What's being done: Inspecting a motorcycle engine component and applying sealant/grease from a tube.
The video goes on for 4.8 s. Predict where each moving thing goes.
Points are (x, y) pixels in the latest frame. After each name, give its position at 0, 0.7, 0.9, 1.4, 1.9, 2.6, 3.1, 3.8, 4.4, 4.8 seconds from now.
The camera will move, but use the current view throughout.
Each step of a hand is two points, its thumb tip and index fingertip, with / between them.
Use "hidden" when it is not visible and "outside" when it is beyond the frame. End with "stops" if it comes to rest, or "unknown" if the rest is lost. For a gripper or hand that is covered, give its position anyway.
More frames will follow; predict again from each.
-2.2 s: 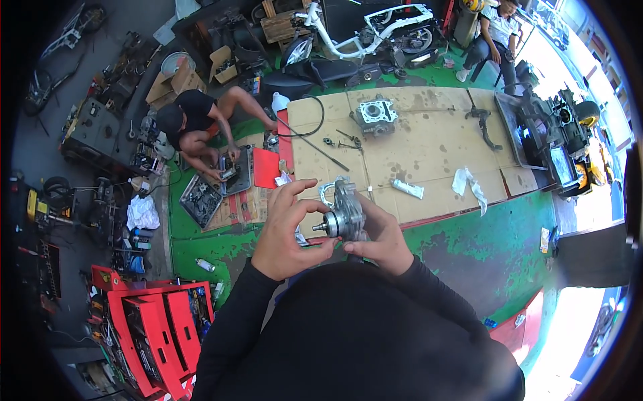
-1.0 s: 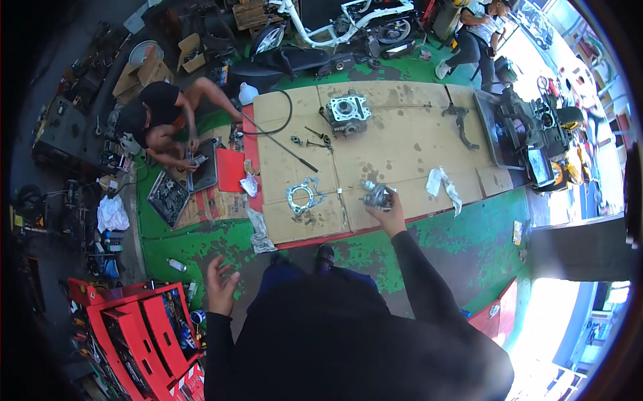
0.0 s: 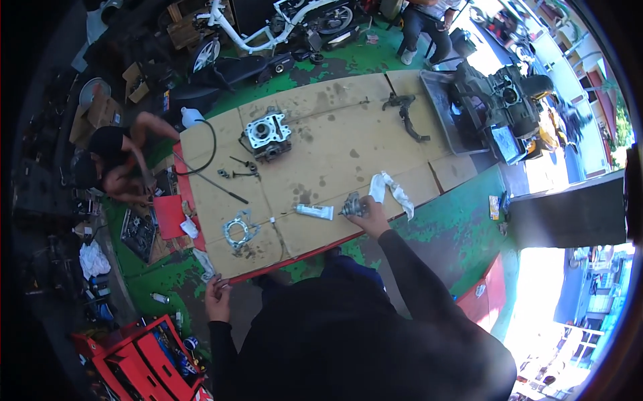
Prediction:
white sealant tube: (314, 212) (314, 212) (314, 212) (314, 212) (313, 211) (298, 238) (311, 232) (310, 233) (317, 232) (317, 235)
small white tube cap: (272, 220) (272, 220) (273, 219) (275, 217) (289, 233) (267, 247) (291, 238) (300, 240) (316, 238) (306, 237)
left hand: (227, 290)/(219, 276) (298, 237)/(296, 236) (286, 226)/(282, 224) (276, 225)/(272, 223) (291, 240)/(286, 239) (268, 250)/(263, 245) (284, 241)/(280, 233) (292, 242)/(289, 231) (310, 243)/(292, 217) (306, 239)/(285, 215)
right hand: (351, 214)/(363, 202) (349, 219)/(353, 200) (351, 217)/(355, 199) (352, 216)/(354, 196) (318, 213)/(318, 192) (305, 243)/(290, 231) (317, 238)/(302, 221) (322, 243)/(308, 233) (331, 239)/(315, 233) (331, 243)/(315, 237)

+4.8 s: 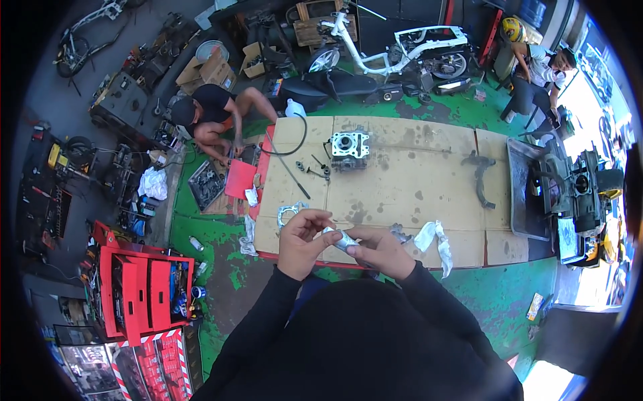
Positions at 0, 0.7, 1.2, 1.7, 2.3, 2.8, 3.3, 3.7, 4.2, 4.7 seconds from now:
white sealant tube: (345, 242) (352, 242) (333, 245) (310, 243) (353, 246) (360, 252) (354, 234) (350, 242) stops
small white tube cap: (328, 231) (332, 235) hidden hidden (350, 236) (356, 242) (347, 226) (339, 227) stops
left hand: (333, 240)/(326, 212) (337, 243)/(327, 221) (314, 244)/(305, 223) (298, 238)/(298, 210) (277, 229)/(281, 224) (247, 269)/(247, 268) (245, 308)/(247, 307) (254, 310)/(256, 308) (250, 281)/(248, 275) (250, 269)/(247, 261)
right hand: (351, 252)/(342, 242) (351, 253)/(344, 250) (329, 255)/(324, 237) (309, 253)/(306, 245) (341, 255)/(356, 246) (353, 258)/(365, 254) (351, 241)/(361, 233) (345, 257)/(350, 249) (396, 288)/(401, 286) (389, 323)/(389, 322)

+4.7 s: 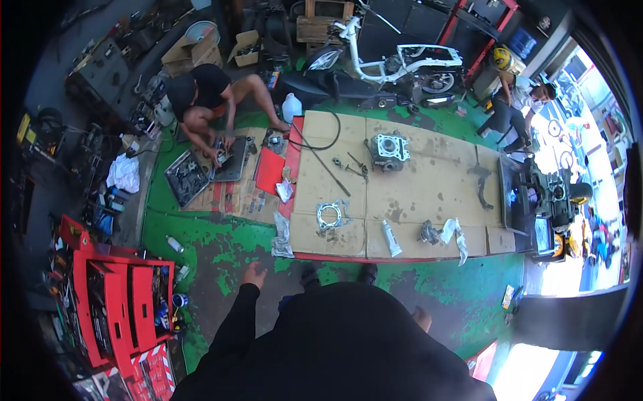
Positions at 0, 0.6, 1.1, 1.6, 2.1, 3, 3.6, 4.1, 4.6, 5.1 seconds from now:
folded pale purple banknote: (284, 189) (284, 189) (284, 189) (284, 189) (284, 189) (286, 198) (275, 214) (273, 208) (270, 206) (284, 186)
small yellowish lighter: (286, 172) (286, 172) (286, 172) (286, 172) (286, 172) (286, 172) (286, 177) (297, 182) (310, 188) (323, 195)
left hand: (264, 272)/(258, 264) (335, 206)/(332, 197) (390, 186)/(385, 179) (380, 188)/(375, 187) (346, 183)/(340, 187) (285, 206)/(281, 215) (270, 228)/(274, 214) (276, 215)/(275, 210) (272, 209)/(273, 208) (285, 192)/(287, 185)
right hand: (418, 310)/(417, 309) (399, 301)/(402, 302) (391, 301)/(395, 294) (423, 327)/(417, 333) (441, 303)/(434, 306) (341, 200)/(340, 206) (292, 187)/(291, 174) (287, 185)/(285, 181) (284, 178)/(284, 177) (330, 199)/(323, 198)

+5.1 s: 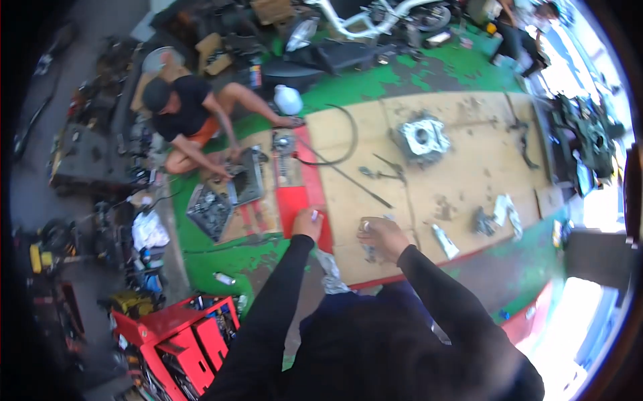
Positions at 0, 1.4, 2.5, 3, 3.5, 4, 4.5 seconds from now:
folded pale purple banknote: (315, 215) (376, 255) (354, 270) (390, 270) (412, 270) stops
left hand: (319, 219)/(319, 210) (379, 249)/(379, 243) (359, 264)/(353, 254) (384, 263)/(386, 253) (403, 260)/(403, 249) stops
right hand: (373, 224)/(364, 221) (384, 238)/(373, 239) (383, 254)/(377, 254) (398, 263)/(392, 259) (409, 269)/(408, 260) (415, 268)/(419, 263) (416, 264)/(418, 261)

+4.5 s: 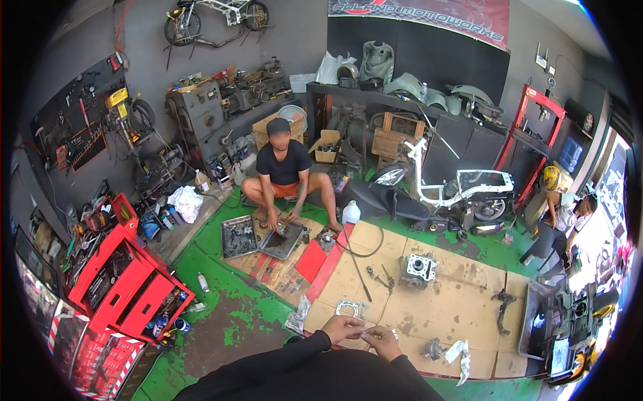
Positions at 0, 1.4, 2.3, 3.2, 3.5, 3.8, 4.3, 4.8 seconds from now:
folded pale purple banknote: (362, 333) hidden hidden (365, 342) (376, 350) (388, 352) hidden hidden
left hand: (360, 329)/(363, 327) (348, 331)/(351, 330) (349, 335)/(349, 332) (338, 324)/(340, 323) (296, 326)/(298, 326) (300, 351)/(296, 352) (276, 368)/(277, 373) (275, 366)/(277, 366)
right hand: (364, 336)/(366, 337) (357, 337)/(358, 339) (348, 342)/(355, 333) (362, 345)/(358, 339) (374, 355)/(370, 345) (384, 357)/(381, 349) (385, 357)/(382, 353) (383, 358)/(380, 354)

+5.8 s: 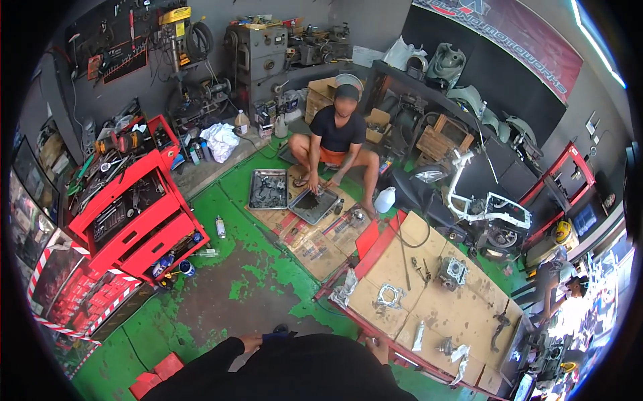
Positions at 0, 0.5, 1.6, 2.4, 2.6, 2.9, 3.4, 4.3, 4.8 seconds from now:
folded pale purple banknote: hidden hidden hidden (322, 313) (321, 307) (342, 302) (381, 307) (392, 314) (390, 309)
left hand: (266, 342)/(267, 342) (256, 351)/(257, 346) (273, 305)/(278, 301) (309, 311)/(314, 299) (317, 315)/(322, 304) (334, 306)/(338, 297) (369, 306)/(374, 299) (383, 317)/(385, 309) (384, 310)/(388, 302)
right hand: (369, 339)/(370, 336) (356, 334)/(351, 336) (330, 315)/(326, 317) (323, 307)/(320, 308) (325, 305)/(322, 307) (345, 304)/(342, 306) (383, 310)/(380, 311) (395, 313)/(392, 312) (403, 316)/(400, 312)

